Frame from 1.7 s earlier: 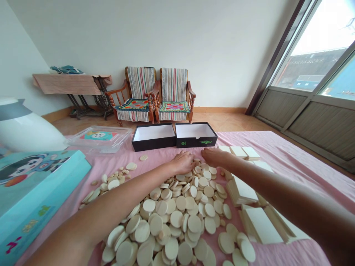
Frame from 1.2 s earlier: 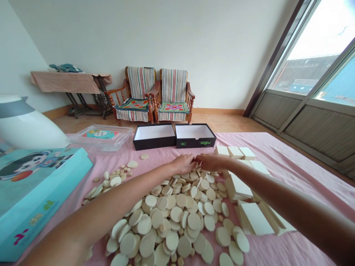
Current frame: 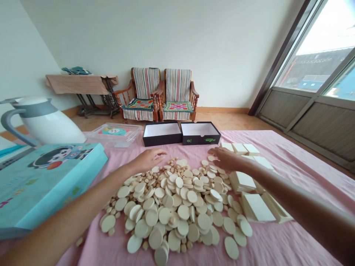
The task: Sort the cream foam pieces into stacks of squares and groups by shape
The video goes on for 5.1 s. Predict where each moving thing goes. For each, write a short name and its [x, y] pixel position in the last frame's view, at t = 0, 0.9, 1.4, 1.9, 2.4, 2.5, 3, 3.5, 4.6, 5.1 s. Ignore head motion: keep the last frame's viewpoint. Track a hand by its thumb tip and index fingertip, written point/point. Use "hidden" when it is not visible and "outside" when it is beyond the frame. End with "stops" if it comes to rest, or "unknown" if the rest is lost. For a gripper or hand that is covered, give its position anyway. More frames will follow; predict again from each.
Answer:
left hand: [163, 157]/[167, 155] [158, 146]/[161, 141] [158, 143]/[162, 143] [154, 162]/[153, 160] [163, 168]/[159, 175] [163, 172]/[159, 178] [147, 167]/[141, 174] [144, 166]/[143, 170] [173, 171]/[177, 174] [151, 174]/[158, 174]
right hand: [217, 162]/[209, 158] [208, 164]/[203, 158] [202, 164]/[197, 158] [169, 165]/[168, 161] [173, 174]/[167, 177] [178, 178]/[172, 182] [193, 170]/[188, 176] [166, 174]/[158, 181] [191, 171]/[179, 172] [194, 173]/[183, 173]

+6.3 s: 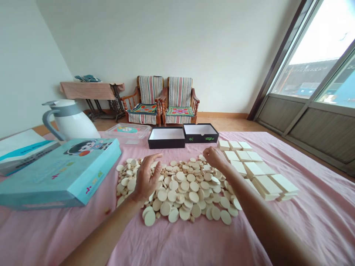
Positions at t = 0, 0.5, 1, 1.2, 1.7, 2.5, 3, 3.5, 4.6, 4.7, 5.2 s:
cream foam disc: hidden hidden hidden hidden hidden [149, 170] [138, 151] [142, 157] [146, 164] [144, 163] [148, 156]
left hand: [160, 162]/[163, 156] [157, 168]/[161, 163] [156, 167]/[159, 164] [157, 168]/[160, 165] [163, 168]/[163, 162] [157, 164]/[157, 165] [136, 152]/[135, 153] [140, 158]/[139, 159] [145, 164]/[142, 165] [143, 163]/[140, 164] [150, 151]/[148, 152]
right hand: [207, 154]/[205, 157] [205, 153]/[204, 156] [204, 149]/[202, 148] [201, 150]/[199, 150] [178, 163]/[177, 163] [180, 170]/[178, 170] [195, 167]/[192, 167] [193, 172]/[190, 172] stops

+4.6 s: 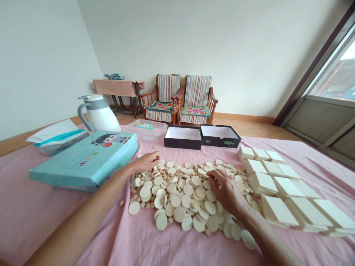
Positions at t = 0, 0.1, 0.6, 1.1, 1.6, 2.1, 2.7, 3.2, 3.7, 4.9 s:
cream foam disc: [161, 162] [160, 161] [163, 154] [163, 155] hidden hidden hidden hidden hidden hidden
cream foam disc: hidden hidden hidden [160, 168] [162, 154] [163, 154] [164, 153] [164, 152] hidden [162, 154]
cream foam disc: [170, 164] [170, 164] [170, 164] [170, 164] [170, 164] [170, 164] [170, 164] [170, 164] [170, 165] [170, 154]
left hand: [160, 162]/[157, 162] [158, 160]/[155, 161] [165, 149]/[163, 149] [161, 170]/[166, 168] [160, 152]/[161, 155] [162, 151]/[164, 150] [170, 167]/[176, 165] [164, 153]/[168, 150] [166, 168]/[175, 165] [158, 151]/[161, 150]

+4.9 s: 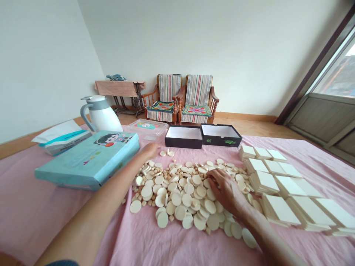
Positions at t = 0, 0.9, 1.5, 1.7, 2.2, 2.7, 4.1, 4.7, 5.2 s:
left hand: [158, 150]/[162, 150] [158, 157]/[162, 156] [149, 160]/[154, 157] [150, 160]/[154, 158] stops
right hand: [210, 177]/[206, 178] [210, 175]/[206, 174] [176, 161]/[170, 161] [178, 160]/[173, 160] [220, 153]/[216, 153] [219, 164]/[217, 163] [221, 161]/[221, 159] [179, 158]/[177, 154] [167, 155]/[165, 149]

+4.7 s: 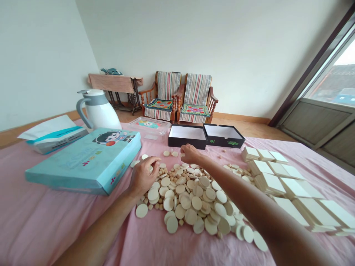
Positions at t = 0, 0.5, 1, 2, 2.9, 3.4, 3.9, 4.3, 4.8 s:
cream foam disc: hidden hidden hidden hidden [180, 150] [167, 152] stops
cream foam disc: hidden hidden hidden hidden hidden hidden [214, 163] [213, 162] [194, 152]
right hand: [183, 158]/[181, 154] [171, 155]/[168, 148] [176, 152]/[173, 150] [239, 164]/[234, 163] [181, 153]/[178, 149] [171, 149]/[170, 145] [222, 169]/[216, 164] [217, 165]/[209, 163] [194, 156]/[191, 152]

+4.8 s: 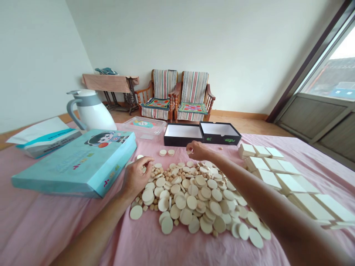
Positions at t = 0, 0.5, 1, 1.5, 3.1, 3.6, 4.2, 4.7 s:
cream foam disc: [190, 151] [178, 154] [178, 154] [176, 152] [177, 154] [177, 154] [177, 154] hidden
cream foam disc: hidden hidden hidden hidden [209, 164] [197, 158] [183, 151] [177, 154]
left hand: [151, 163]/[154, 161] [151, 163]/[154, 160] [153, 163]/[157, 158] [163, 155]/[166, 148] [156, 166]/[158, 157] [150, 166]/[151, 159] [151, 168]/[153, 163] [150, 169]/[152, 164]
right hand: [191, 155]/[187, 152] [196, 148]/[192, 146] [203, 157]/[198, 155] [177, 156]/[173, 148] [217, 166]/[206, 162] unknown

